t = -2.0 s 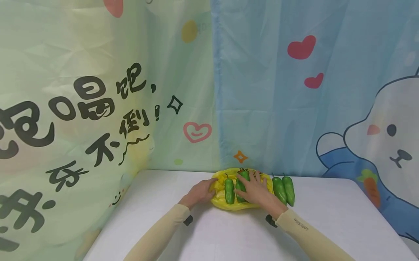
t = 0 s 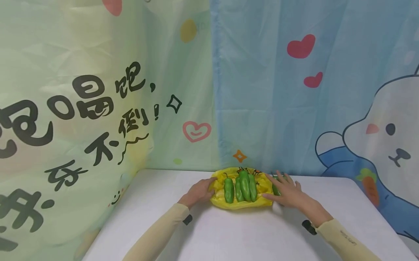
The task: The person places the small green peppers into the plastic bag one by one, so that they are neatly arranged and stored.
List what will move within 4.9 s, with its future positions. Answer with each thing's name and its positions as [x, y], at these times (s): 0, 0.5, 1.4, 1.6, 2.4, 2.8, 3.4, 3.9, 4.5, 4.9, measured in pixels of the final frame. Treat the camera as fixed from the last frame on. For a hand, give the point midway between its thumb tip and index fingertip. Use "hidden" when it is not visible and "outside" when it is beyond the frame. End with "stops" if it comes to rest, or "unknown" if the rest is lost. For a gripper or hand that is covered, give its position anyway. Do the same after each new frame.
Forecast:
right hand: [268, 183] [278, 185] [288, 186] [288, 187] [287, 186] [287, 186] [288, 183] [287, 180] [284, 180] [282, 180]

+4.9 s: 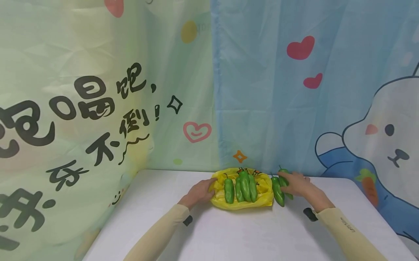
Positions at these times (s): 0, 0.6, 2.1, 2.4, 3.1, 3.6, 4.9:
small green pepper: [285, 183] [279, 182] [261, 181] [258, 179] [253, 183] stops
right hand: [282, 180] [276, 180] [259, 178] [256, 177] [252, 179] stops

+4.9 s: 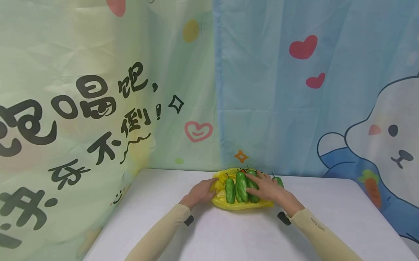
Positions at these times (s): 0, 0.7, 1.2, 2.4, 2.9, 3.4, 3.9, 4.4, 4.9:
right hand: [250, 180] [254, 182] [260, 184] [276, 189] [278, 191] [276, 189] stops

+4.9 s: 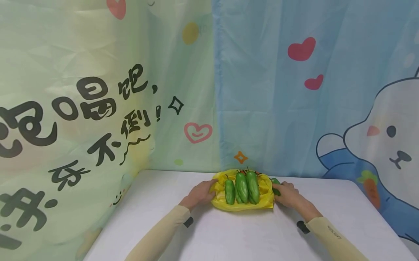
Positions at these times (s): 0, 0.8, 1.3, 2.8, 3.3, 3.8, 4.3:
small green pepper: [276, 189] [277, 187] [279, 184] [269, 178] [260, 178] [250, 177] [247, 176]
right hand: [276, 189] [276, 188] [276, 184] [266, 177] [259, 178] [249, 177] [246, 177]

